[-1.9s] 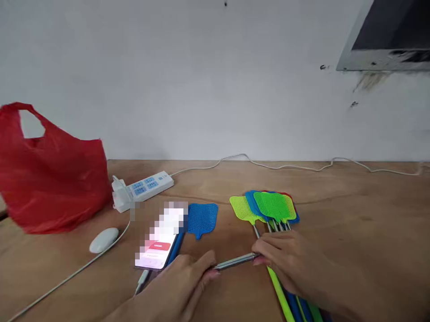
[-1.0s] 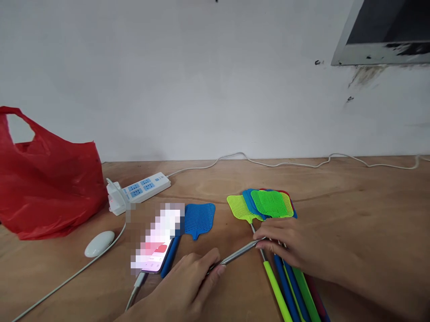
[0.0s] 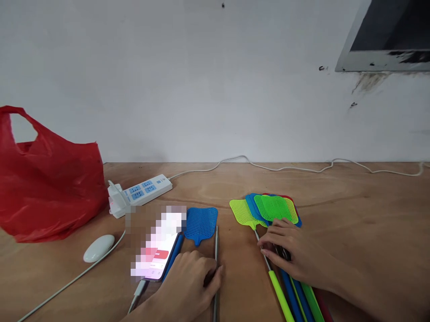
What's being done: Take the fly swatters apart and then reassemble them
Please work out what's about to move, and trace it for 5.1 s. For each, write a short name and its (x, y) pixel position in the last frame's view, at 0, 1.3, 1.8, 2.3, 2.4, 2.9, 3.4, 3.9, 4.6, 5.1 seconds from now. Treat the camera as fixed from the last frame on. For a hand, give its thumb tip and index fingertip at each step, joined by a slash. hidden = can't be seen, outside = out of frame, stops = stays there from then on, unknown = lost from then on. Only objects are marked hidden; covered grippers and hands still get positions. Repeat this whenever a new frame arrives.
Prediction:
yellow swatter head: (245, 212) (245, 212) (282, 179) (262, 191) (261, 195) (243, 226) (235, 243) (190, 196) (230, 242) (206, 218)
telescopic metal rod: (263, 250) (264, 248) (285, 230) (303, 246) (305, 254) (312, 289) (299, 265) (290, 249) (305, 240) (300, 244)
yellow swatter handle: (282, 298) (286, 304) (281, 288) (342, 299) (341, 305) outside hidden hidden (334, 300) (333, 300)
left hand: (220, 265)/(209, 290) (222, 264)/(211, 285) (222, 264)/(211, 285) (221, 264)/(211, 284) (222, 264)/(210, 285) (212, 240)/(208, 215) (220, 247)/(205, 262) (189, 215)/(186, 226) (219, 221)/(214, 240) (199, 206)/(194, 205)
right hand: (264, 250)/(260, 252) (269, 256)/(274, 262) (276, 231)/(275, 240) (281, 215)/(275, 229) (278, 222)/(284, 242) (278, 253)/(296, 280) (271, 267)/(299, 296) (265, 255)/(281, 271) (265, 232)/(256, 230) (268, 229)/(262, 232)

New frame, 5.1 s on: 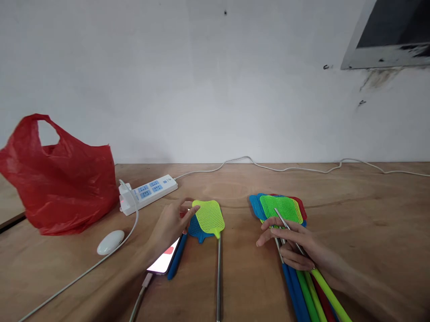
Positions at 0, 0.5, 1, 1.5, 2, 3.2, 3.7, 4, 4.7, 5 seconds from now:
telescopic metal rod: (219, 275) (219, 275) (225, 272) (227, 272) (231, 273) stops
yellow swatter head: (209, 216) (211, 215) (217, 220) stops
telescopic metal rod: (294, 238) (296, 237) (296, 238) (295, 238) (303, 236) (253, 245) (247, 257) (238, 246) (245, 254) (252, 274)
yellow swatter handle: (332, 297) (337, 295) (338, 297) (337, 297) (311, 292) (213, 251) (220, 259) (199, 256) (211, 261) (222, 280)
left hand: (202, 205)/(197, 204) (216, 241)/(220, 235) (218, 247)/(223, 239) (222, 258)/(237, 251) (204, 236)/(216, 223) (225, 250)/(224, 254) (228, 262)/(221, 271) (206, 257)/(205, 263) (216, 265)/(213, 271) (228, 286)/(220, 292)
right hand: (269, 228)/(264, 231) (270, 227)/(267, 235) (270, 229)/(267, 239) (268, 229)/(267, 239) (286, 206)/(287, 231) (259, 244)/(255, 245) (259, 260)/(271, 277) (278, 242)/(291, 258) (268, 251)/(263, 257) (260, 270)/(259, 283)

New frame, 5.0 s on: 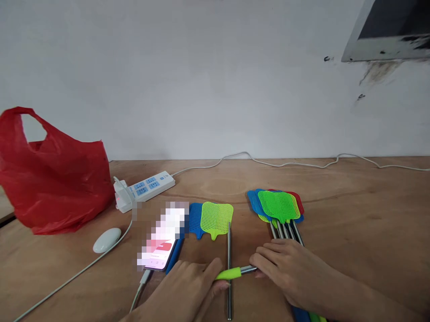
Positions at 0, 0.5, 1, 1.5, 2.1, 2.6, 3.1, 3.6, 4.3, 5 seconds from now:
telescopic metal rod: (249, 268) (263, 244) (259, 246) (269, 253) (261, 242) (266, 247) (255, 254) (231, 255) (231, 256) (233, 270)
yellow swatter handle: (220, 276) (193, 243) (183, 244) (187, 230) (186, 234) stops
left hand: (226, 280)/(218, 286) (198, 242)/(186, 257) (188, 240)/(177, 249) (206, 242)/(198, 253) (217, 249)/(208, 263) (216, 249)/(207, 263) (216, 250)/(207, 265) (217, 259)/(212, 268) (215, 264)/(222, 267) (216, 266)/(224, 262)
right hand: (258, 264)/(256, 276) (276, 237)/(267, 238) (269, 235)/(264, 238) (267, 238)/(257, 243) (260, 232)/(270, 231) (262, 235)/(265, 204) (260, 234)/(256, 209) (267, 256)/(241, 242) (257, 248)/(230, 224) (262, 276)/(231, 246)

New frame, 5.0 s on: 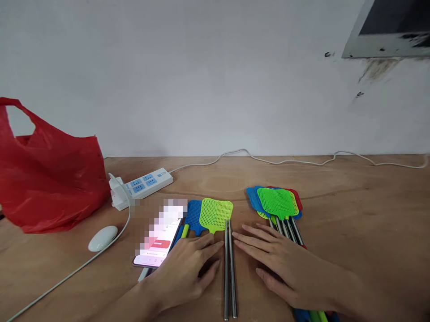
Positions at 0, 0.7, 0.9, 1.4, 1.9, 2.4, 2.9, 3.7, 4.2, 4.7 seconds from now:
green swatter head: (276, 202) (276, 202) (276, 202) (275, 201) (275, 193) (278, 197) (299, 194) (287, 222) (302, 229) (301, 226)
telescopic metal rod: (286, 230) (286, 230) (286, 230) (286, 230) (289, 238) (281, 230) (258, 233) (242, 234) (247, 245) (243, 243)
green swatter handle: (307, 292) (307, 292) (307, 292) (305, 290) (309, 294) (288, 291) (238, 266) (225, 254) (227, 262) (230, 259)
left hand: (216, 263)/(224, 259) (221, 274)/(245, 262) (223, 275)/(246, 260) (226, 276)/(245, 255) (227, 275)/(242, 253) (225, 268)/(243, 256) (231, 272)/(236, 252) (219, 245)/(213, 249) (224, 255)/(218, 258) (222, 252)/(219, 256)
right hand: (262, 272)/(231, 243) (276, 223)/(275, 226) (276, 224)/(276, 225) (283, 224)/(275, 215) (278, 217)/(282, 205) (277, 211)/(278, 215) (282, 213)/(270, 215) (267, 231)/(257, 214) (257, 243)/(259, 242) (256, 239)/(258, 242)

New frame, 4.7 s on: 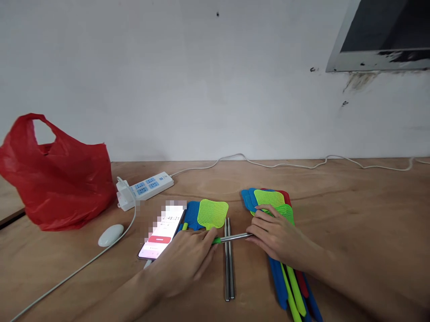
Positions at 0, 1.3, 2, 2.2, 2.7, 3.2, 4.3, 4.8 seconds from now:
green swatter head: (278, 220) (290, 230) (314, 223) (303, 216) (306, 221) (288, 235) (284, 229) (307, 212)
telescopic metal rod: (234, 237) (231, 247) (231, 247) (230, 246) (231, 247) (231, 259) (232, 254) (250, 241)
green swatter handle: (216, 241) hidden (193, 257) hidden hidden hidden (213, 258) (199, 260)
left hand: (216, 246)/(214, 250) (214, 256)/(207, 266) (199, 261)/(191, 270) (192, 261)/(184, 271) (192, 261)/(184, 272) (212, 265)/(205, 274) (216, 262)/(210, 270) (199, 261)/(201, 267)
right hand: (247, 235)/(249, 237) (243, 245)/(249, 249) (269, 238)/(274, 242) (270, 238)/(272, 237) (283, 230)/(276, 239) (252, 250)/(252, 256) (242, 247)/(245, 251) (278, 228)/(269, 230)

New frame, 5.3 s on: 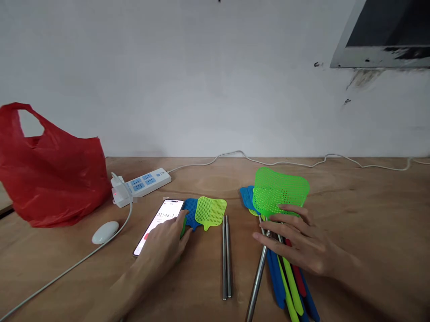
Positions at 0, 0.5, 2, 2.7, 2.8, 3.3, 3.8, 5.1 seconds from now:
green swatter head: (279, 191) (268, 200) (214, 236) (214, 239) (219, 227) (209, 203) (205, 210) (204, 210)
telescopic metal rod: (259, 273) (249, 272) hidden (285, 261) (284, 257) (280, 250) (285, 244) (256, 247)
green swatter handle: (183, 229) (183, 241) (180, 253) (180, 253) (180, 253) (180, 253) (180, 253) hidden
left hand: (188, 226)/(186, 218) (189, 232)/(186, 224) (206, 228)/(201, 241) (214, 218)/(207, 229) (209, 209)/(207, 211) (203, 208)/(204, 210) (189, 213)/(196, 208) (210, 238)/(217, 238)
right hand: (273, 236)/(257, 237) (262, 238)/(249, 240) (245, 258)/(256, 279) (247, 246)/(233, 243) (250, 236)/(234, 230) (249, 224)/(238, 211) (258, 208)/(250, 211) (248, 220)/(248, 207)

